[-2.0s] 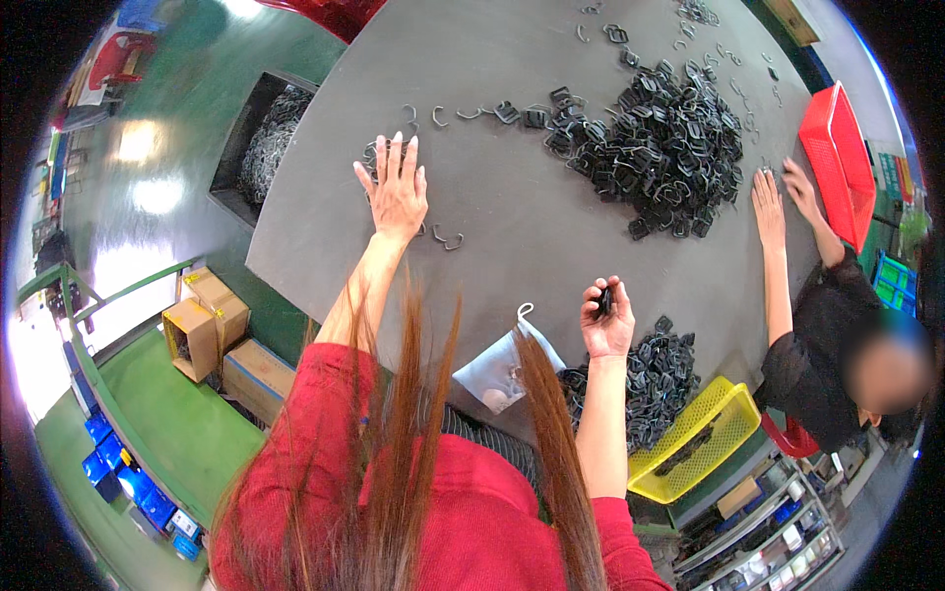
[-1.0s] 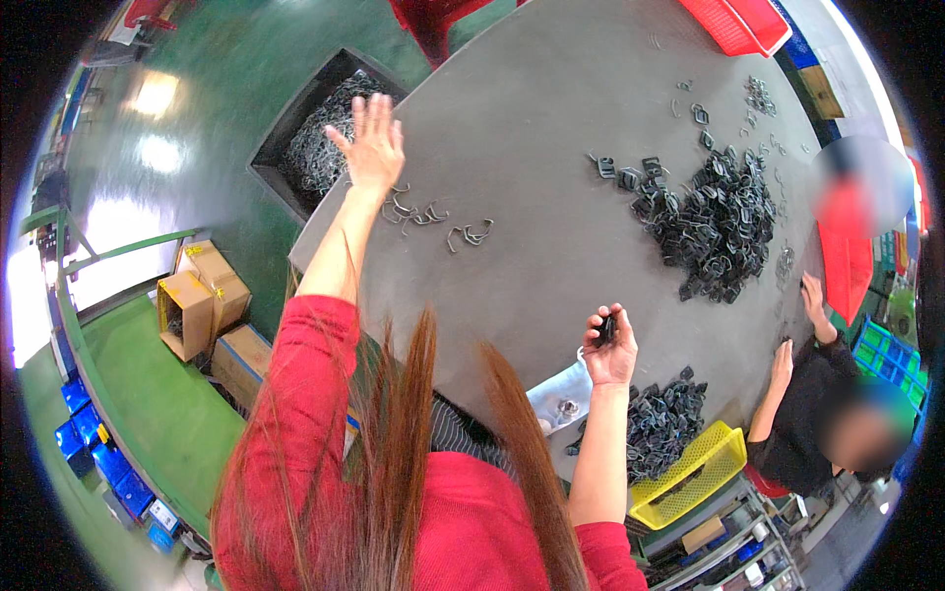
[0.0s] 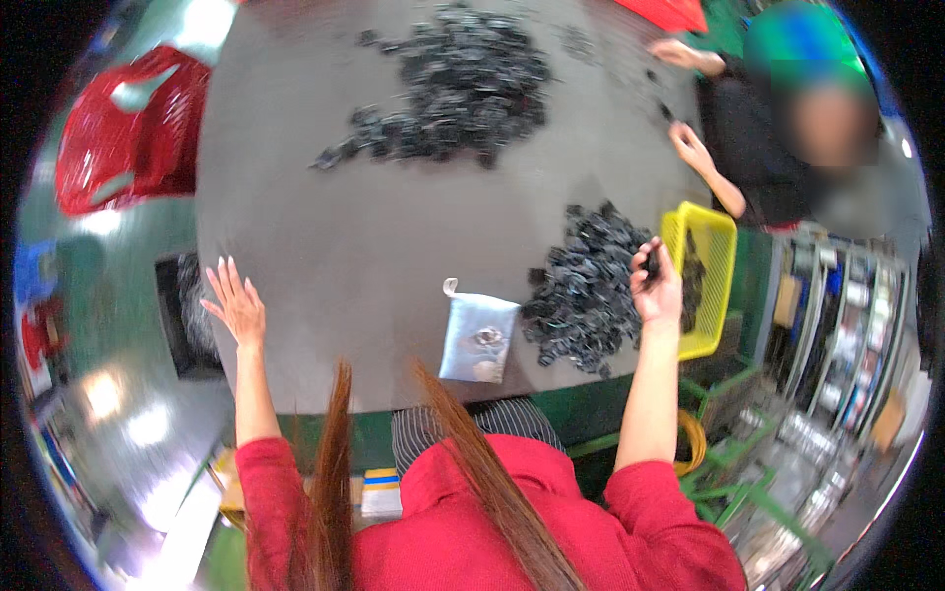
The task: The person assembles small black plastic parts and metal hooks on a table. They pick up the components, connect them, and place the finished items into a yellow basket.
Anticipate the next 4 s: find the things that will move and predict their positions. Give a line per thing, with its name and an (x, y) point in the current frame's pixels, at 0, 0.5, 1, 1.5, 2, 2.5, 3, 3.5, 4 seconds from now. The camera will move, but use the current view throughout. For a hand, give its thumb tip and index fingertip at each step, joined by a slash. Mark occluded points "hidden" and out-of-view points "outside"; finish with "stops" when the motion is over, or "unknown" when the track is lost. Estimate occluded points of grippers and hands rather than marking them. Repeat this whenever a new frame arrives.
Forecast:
handful of black buckles and hooks: hidden (374, 142) (434, 136) (361, 214) (354, 230) (354, 218) stops
stack of black plastic buckles: hidden hidden hidden hidden hidden (495, 187) (498, 200) (448, 167) (450, 201)
stack of black plastic buckles: hidden hidden hidden hidden hidden (395, 220) (394, 228) (433, 210) (416, 209)
left hand: (245, 281)/(229, 259) (324, 185)/(295, 175) (433, 129)/(415, 110) (310, 217)/(311, 215) (431, 205)/(420, 183) (409, 214)/(410, 209) (401, 226)/(401, 220) (443, 210)/(426, 207) (413, 214)/(409, 208)
right hand: (664, 249)/(654, 243) (619, 222)/(628, 196) (421, 174)/(448, 113) (432, 188)/(430, 166) (472, 219)/(489, 181) (494, 194)/(497, 180) (504, 200)/(502, 189) (441, 172)/(451, 166) (459, 202)/(467, 195)

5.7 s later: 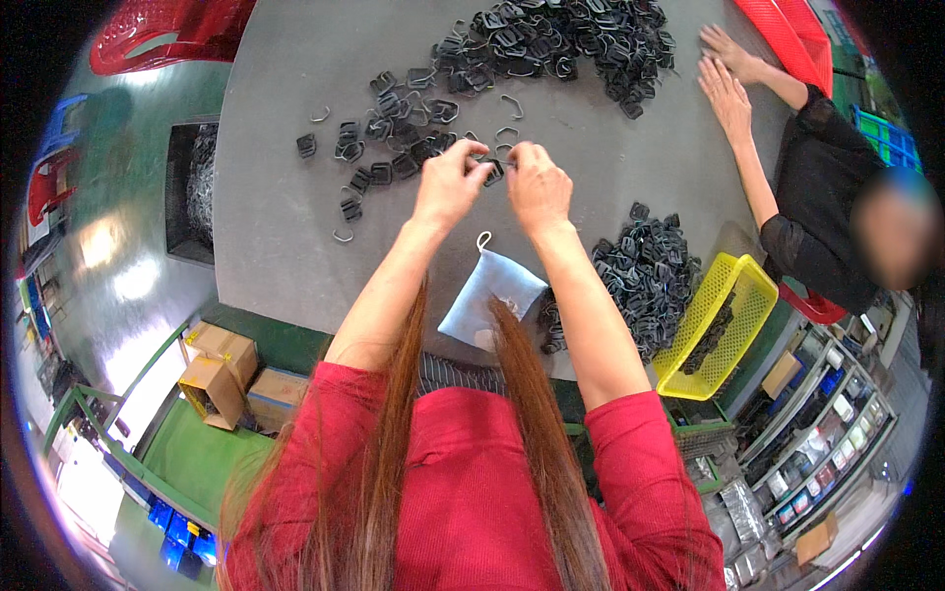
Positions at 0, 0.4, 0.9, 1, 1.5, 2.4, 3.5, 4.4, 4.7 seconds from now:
stack of black plastic buckles: (514, 160) (534, 193) (444, 116) (444, 117) (555, 166) (506, 203) (720, 343) hidden hidden
stack of black plastic buckles: (475, 164) (394, 151) (381, 193) (364, 187) (407, 181) (443, 209) (703, 313) hidden hidden
stack of black plastic buckles: hidden hidden hidden hidden hidden hidden hidden (404, 110) (432, 132)
left hand: (488, 168)/(483, 159) (416, 145)/(402, 148) (380, 168)/(394, 174) (373, 159)/(383, 167) (418, 183)/(415, 178) (455, 203)/(455, 198) (708, 317)/(702, 286) (400, 112)/(402, 99) (385, 105)/(400, 111)
right hand: (513, 170)/(523, 155) (520, 179)/(516, 175) (443, 121)/(454, 106) (445, 122)/(452, 111) (543, 145)/(541, 151) (503, 216)/(524, 196) (727, 333)/(734, 333) (411, 117)/(407, 91) (431, 127)/(433, 111)

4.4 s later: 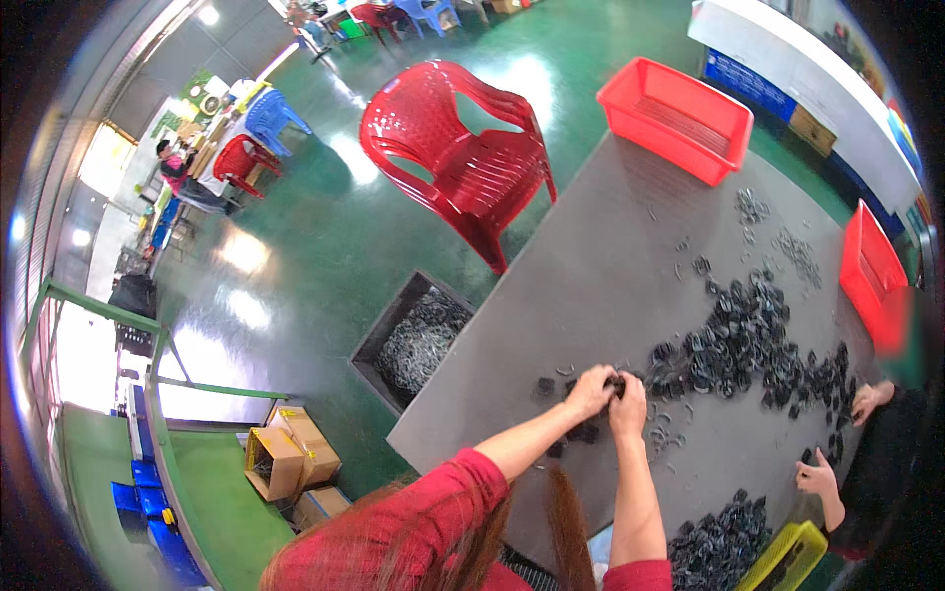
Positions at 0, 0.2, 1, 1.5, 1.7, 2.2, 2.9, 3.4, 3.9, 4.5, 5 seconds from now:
stack of black plastic buckles: (619, 387) (632, 411) (664, 430) (642, 401) (644, 405) (627, 388) (632, 407) (646, 412) (666, 433) (646, 422) (614, 426)
stack of black plastic buckles: (608, 384) (601, 387) (574, 390) (565, 379) (559, 385) (567, 389) (548, 402) (536, 401) (606, 371) (568, 384) (546, 388)
left hand: (615, 387)/(619, 377) (610, 380)/(616, 387) (589, 377)/(587, 384) (579, 383)/(572, 383) (565, 372)/(567, 374) (580, 398)/(564, 381) (560, 382)/(559, 392) (550, 383)/(552, 384) (611, 377)/(603, 362) (579, 382)/(567, 378) (556, 390)/(545, 395)
right hand: (621, 394)/(627, 374) (633, 407)/(637, 395) (666, 429)/(668, 411) (636, 395)/(636, 400) (648, 406)/(653, 406) (628, 385)/(636, 383) (625, 411)/(644, 400) (634, 418)/(648, 402) (672, 413)/(662, 410) (640, 423)/(648, 418) (608, 426)/(616, 425)

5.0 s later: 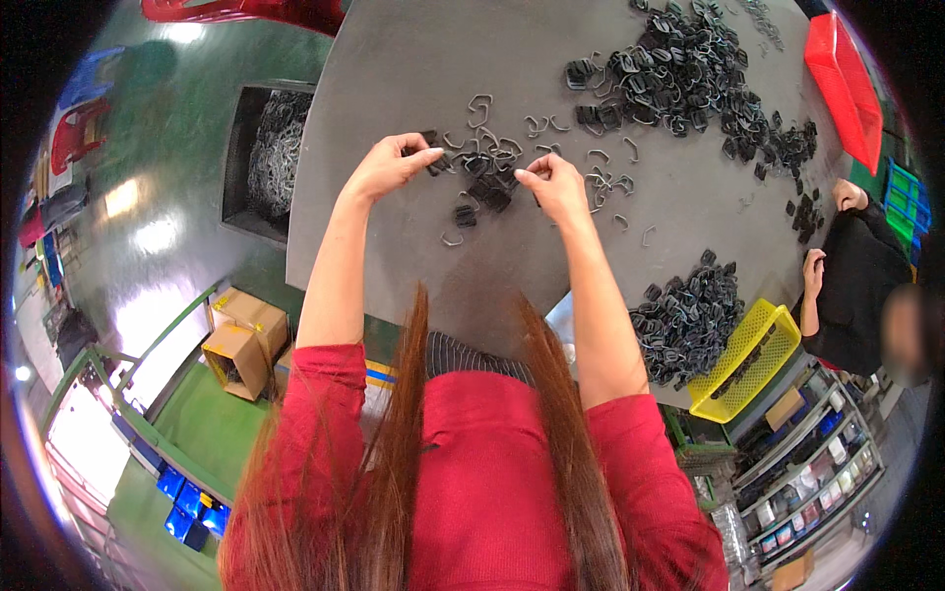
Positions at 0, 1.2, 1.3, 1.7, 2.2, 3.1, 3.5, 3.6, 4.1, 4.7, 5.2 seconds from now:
stack of black plastic buckles: (532, 176) (516, 169) (524, 186) (500, 196) (487, 187) (574, 274) (664, 370) (675, 386) (735, 389) hidden hidden
stack of black plastic buckles: (424, 149) (428, 139) (433, 145) (435, 216) (464, 213) (517, 240) (621, 306) (654, 328) (761, 386) hidden hidden
bunch of loose metal hooks: hidden (526, 148) (526, 148) (526, 148) (526, 148) (526, 148) (526, 148) (526, 148) (526, 148) (508, 151) (358, 136)
left hand: (437, 147)/(427, 158) (445, 142)/(421, 130) (445, 154)/(433, 144) (445, 190)/(449, 194) (470, 222)/(456, 206) (525, 256)/(512, 231) (632, 314)/(621, 304) (666, 338)/(655, 329) (757, 393)/(763, 372) (638, 188)/(647, 157) (392, 125)/(373, 99)
right hand: (523, 177)/(534, 173) (515, 176)/(527, 176) (530, 188)/(531, 189) (501, 203)/(518, 189) (498, 200)/(493, 176) (565, 286)/(573, 266) (661, 362)/(665, 343) (677, 376)/(681, 363) (749, 379)/(751, 374) (728, 365)/(733, 359) (675, 301)/(675, 291)

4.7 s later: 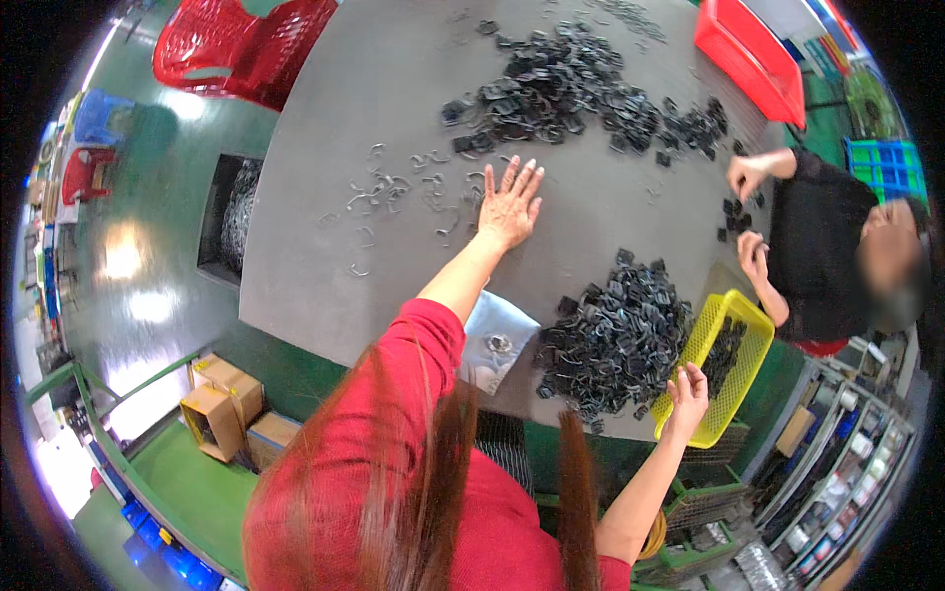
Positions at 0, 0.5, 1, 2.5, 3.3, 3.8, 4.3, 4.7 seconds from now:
bunch of loose metal hooks: (413, 192) (301, 192) (282, 219) (244, 202) hidden hidden hidden hidden
handful of black buckles and hooks: hidden hidden hidden (480, 128) (513, 116) (443, 186) stops
stack of black plastic buckles: hidden hidden hidden hidden hidden (549, 201) (528, 185) (510, 142)
stack of black plastic buckles: hidden hidden hidden hidden hidden hidden (425, 158) (476, 147)
left hand: (538, 206)/(539, 174) (324, 180)/(310, 159) (474, 259)/(483, 229) (267, 215)/(254, 196) (512, 114)/(512, 93) (394, 165)/(398, 158) (435, 156)/(428, 157) (478, 152)/(469, 141)
right hand: (682, 371)/(687, 364) (579, 296)/(580, 288) (536, 273)/(535, 263) (535, 224)/(541, 216) (498, 139)/(527, 104) (542, 202)/(544, 187) (535, 172)/(533, 175) (511, 140)/(526, 141)

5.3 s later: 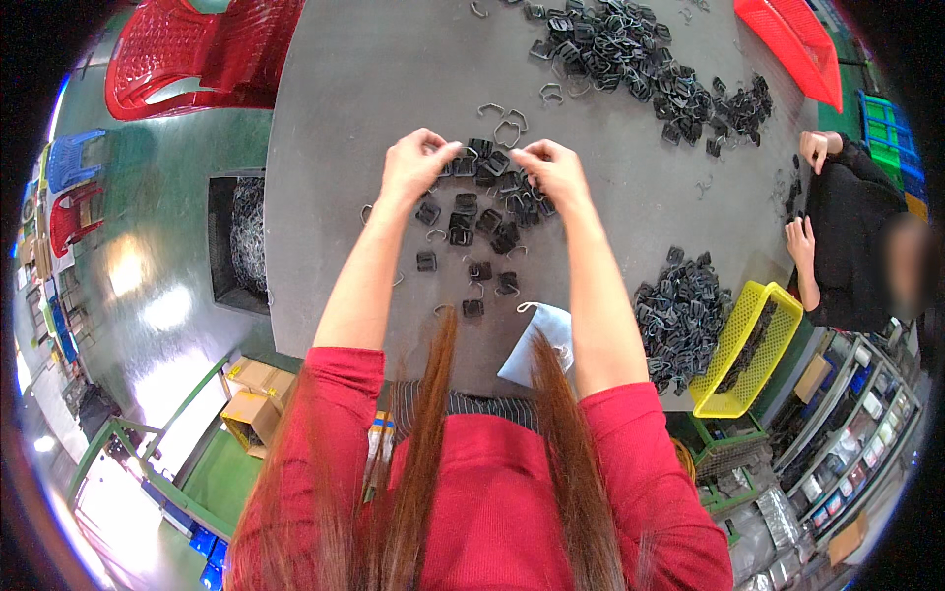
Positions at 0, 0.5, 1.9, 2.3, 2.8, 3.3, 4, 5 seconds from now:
stack of black plastic buckles: (529, 160) (514, 147) (575, 226) (661, 309) (764, 328) hidden hidden hidden
stack of black plastic buckles: (440, 154) (407, 174) (520, 212) (658, 303) (764, 328) hidden hidden hidden
few black plastic buckles: hidden hidden hidden hidden hidden (459, 152) (477, 147) (357, 185)
few black plastic buckles: hidden hidden hidden hidden hidden (544, 170) (562, 188) (433, 156)
left hand: (454, 153)/(437, 147) (431, 170)/(413, 164) (514, 169)/(528, 195) (669, 319)/(674, 314) (549, 220)/(548, 203) (474, 148)/(476, 142) (488, 148)/(482, 136) (374, 170)/(372, 176)
right hand: (515, 162)/(523, 156) (496, 142)/(506, 145) (592, 210)/(583, 201) (672, 282)/(666, 267) (763, 323)/(777, 335) (541, 176)/(547, 158) (560, 175)/(557, 176) (433, 161)/(445, 146)

